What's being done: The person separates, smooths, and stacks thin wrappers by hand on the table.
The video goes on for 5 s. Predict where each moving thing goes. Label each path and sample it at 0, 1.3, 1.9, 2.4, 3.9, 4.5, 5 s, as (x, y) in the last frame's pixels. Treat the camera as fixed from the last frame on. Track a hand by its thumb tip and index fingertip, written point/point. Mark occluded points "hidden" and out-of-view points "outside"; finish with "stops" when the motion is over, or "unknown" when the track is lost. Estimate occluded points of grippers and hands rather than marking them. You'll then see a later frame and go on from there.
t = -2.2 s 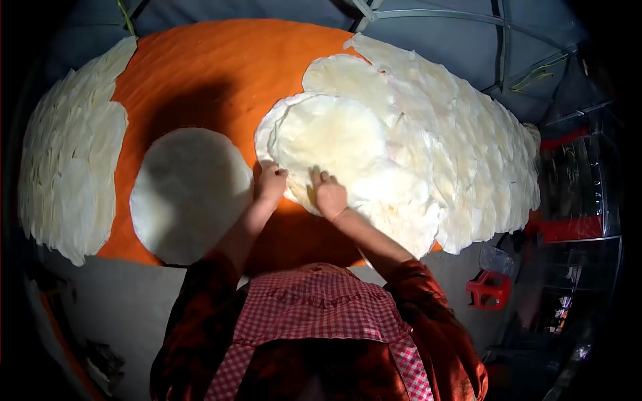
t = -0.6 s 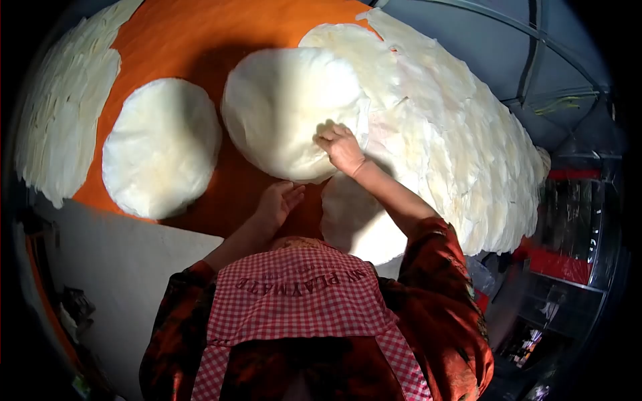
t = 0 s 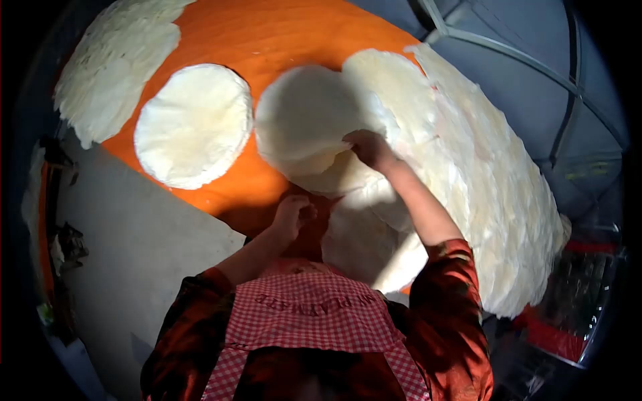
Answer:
round white wrapper with yellowish patch: (316, 125) (319, 162) (320, 152) (163, 97) (191, 126) stops
round white wrapper: hidden hidden (261, 111) (261, 111) (362, 79) (320, 164) (415, 138)
left hand: (304, 196)/(306, 196) (280, 202)/(286, 208) (226, 143)/(238, 137) (110, 133)/(115, 130) (278, 156)/(294, 156) (272, 187)/(283, 176) (272, 176)/(273, 172)
right hand: (354, 145)/(345, 140) (371, 180)/(366, 179) (393, 99)/(388, 93) (204, 88)/(212, 79) (375, 112)/(394, 109) (280, 205)/(294, 184) (457, 145)/(456, 147)

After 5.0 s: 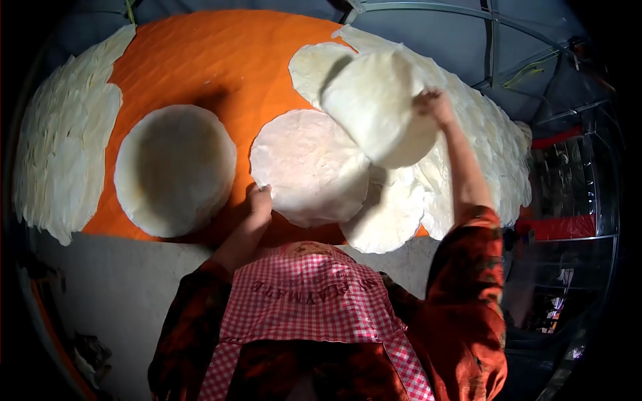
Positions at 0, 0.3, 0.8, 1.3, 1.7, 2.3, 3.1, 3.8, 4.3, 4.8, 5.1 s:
round white wrapper: (376, 105) (404, 69) (315, 158) (315, 159) (316, 156) (321, 162) (352, 179) (453, 180) (440, 117) (383, 163) (360, 127)
round cream wrapper: hidden hidden hidden hidden hidden hidden (320, 191) (327, 179) (343, 181) stops
left hand: (268, 184)/(267, 181) (272, 176)/(268, 171) (259, 168)/(284, 166) (289, 178)/(295, 177) (294, 195)/(295, 175) (261, 167)/(277, 163) (281, 178)/(285, 177) (272, 165)/(259, 148) (320, 173)/(341, 190) (343, 117)/(359, 125) (299, 106)/(313, 108)
right hand: (414, 98)/(413, 100) (391, 111)/(390, 108) (293, 204)/(298, 179) (306, 202)/(305, 198) (304, 204)/(303, 197) (322, 209)/(316, 204) (364, 172)/(359, 176) (443, 168)/(441, 166) (447, 145)/(446, 140) (412, 149)/(409, 141) (357, 179)/(354, 164)

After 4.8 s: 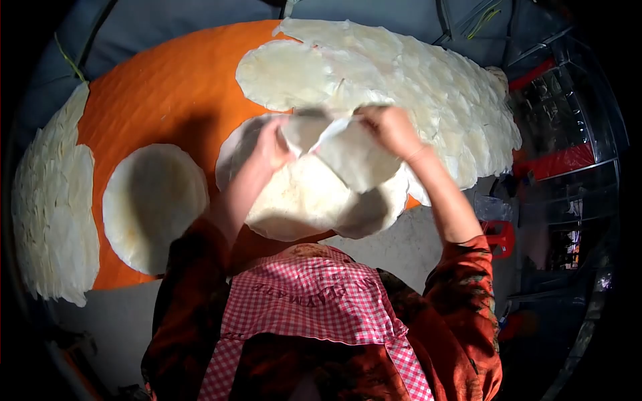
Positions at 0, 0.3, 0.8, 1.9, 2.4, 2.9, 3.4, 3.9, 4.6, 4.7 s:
round white wrapper: (341, 148) (305, 120) (280, 168) (284, 131) (275, 164) (274, 163) (274, 169) (266, 106) (280, 156) (280, 156)
thin translucent round wrapper: (276, 170) (276, 170) (276, 170) (259, 185) (266, 169) (266, 169) (266, 175) hidden hidden hidden
round cream wrapper: (296, 190) (296, 190) (296, 190) (270, 141) hidden hidden hidden hidden hidden hidden
left hand: (286, 115)/(306, 117) (237, 119)/(255, 115) (260, 233)/(265, 235) (247, 210)/(245, 212) (245, 212)/(249, 210) (234, 203)/(241, 201) (242, 201)/(244, 197) (217, 193)/(235, 182) (250, 186)/(251, 179) (251, 186)/(254, 180)
right hand: (364, 126)/(358, 119) (315, 173)/(307, 159) (289, 202)/(285, 197) (270, 189)/(271, 171) (254, 214)/(251, 197) (256, 205)/(255, 194) (256, 209)/(252, 197) (294, 75)/(296, 56) (331, 166)/(333, 161) (330, 168)/(332, 163)

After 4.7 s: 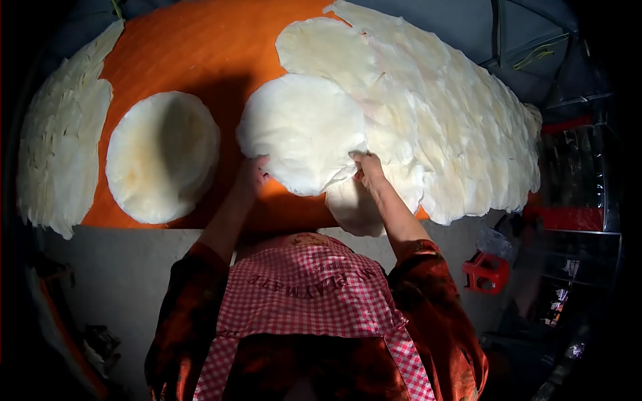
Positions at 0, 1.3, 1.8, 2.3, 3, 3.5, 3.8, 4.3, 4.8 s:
round white wrapper: (302, 132) (158, 156) stops
round cream wrapper: (324, 50) (324, 50) (324, 50) (324, 50) (329, 51) (339, 102) (338, 122) (319, 153) (327, 165)
left hand: (265, 156)/(269, 150) (130, 207)/(131, 203) (93, 164)/(103, 160) (131, 160)/(120, 138) (218, 165)/(214, 151) (257, 128)/(281, 132) (278, 125)/(294, 130) (268, 131)/(294, 130) (276, 165)/(282, 160)
right hand: (350, 158)/(353, 153) (199, 146)/(200, 140) (206, 125)/(217, 126) (176, 187)/(166, 164) (322, 85)/(319, 69) (375, 143)/(362, 130) (307, 161)/(313, 134) (363, 205)/(350, 193) (280, 162)/(282, 163)

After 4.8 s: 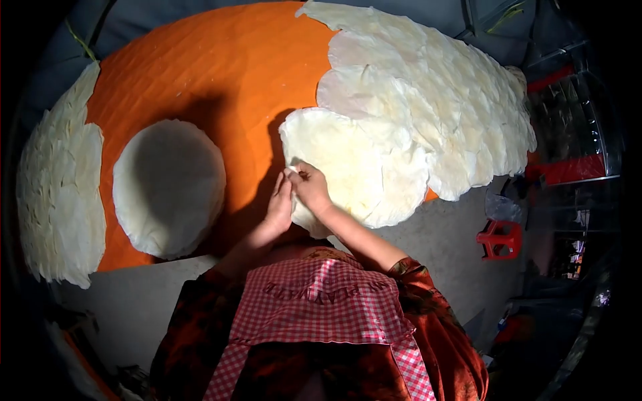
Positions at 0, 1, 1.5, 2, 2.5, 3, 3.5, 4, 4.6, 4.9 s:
round cream wrapper: (333, 165) (319, 156) (324, 153) (327, 153) (384, 115) (412, 115) stops
round white wrapper: hidden hidden hidden hidden (294, 140) (315, 152) (289, 154) stops
left hand: (285, 175)/(289, 169) (271, 164)/(293, 158) (280, 164)/(297, 166) (296, 178)/(300, 175) (265, 183)/(265, 183) (291, 190)/(284, 174) (273, 186)/(269, 170) (274, 186)/(276, 188) (259, 186)/(267, 176) (252, 177)/(259, 167)
right hand: (289, 172)/(290, 172) (294, 207)/(298, 181) (296, 191)/(297, 187) (307, 175)/(310, 176) (439, 117)/(434, 116) (361, 152)/(356, 144) (284, 193)/(283, 185) (282, 186)/(282, 185) (285, 182)/(286, 183) (278, 205)/(277, 192)

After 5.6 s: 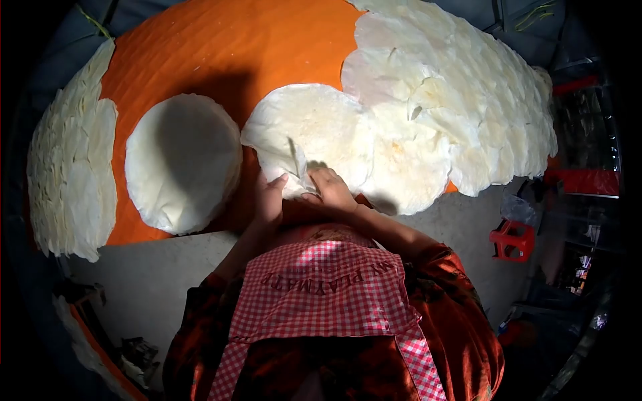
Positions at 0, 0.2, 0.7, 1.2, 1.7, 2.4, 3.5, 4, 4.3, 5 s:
round cream wrapper: (438, 104) (438, 104) (438, 104) (438, 104) (438, 104) (438, 104) (435, 104) (456, 46) (380, 14) (290, 102)
round white wrapper: (308, 135) (306, 134) (324, 89) (444, 82) (310, 143) (311, 127) (296, 110) stops
thin translucent round wrapper: hidden hidden (267, 142) (300, 156) (307, 149) (311, 129) (294, 111) (294, 111) (294, 111) hidden
left hand: (285, 179)/(281, 164) (284, 162)/(274, 147) (251, 169)/(253, 160) (265, 176)/(264, 165) (272, 185)/(276, 177) (288, 130)/(291, 128) (286, 190)/(287, 187) (306, 171)/(308, 168) (298, 173)/(299, 171) (283, 169)/(285, 166)
right hand: (306, 193)/(310, 177) (312, 172)/(316, 173) (395, 88)/(395, 92) (461, 42)/(458, 45) (288, 172)/(286, 163) (307, 142)/(308, 133) (460, 118)/(461, 116) (478, 21)/(479, 22) outside (333, 84)/(329, 83)

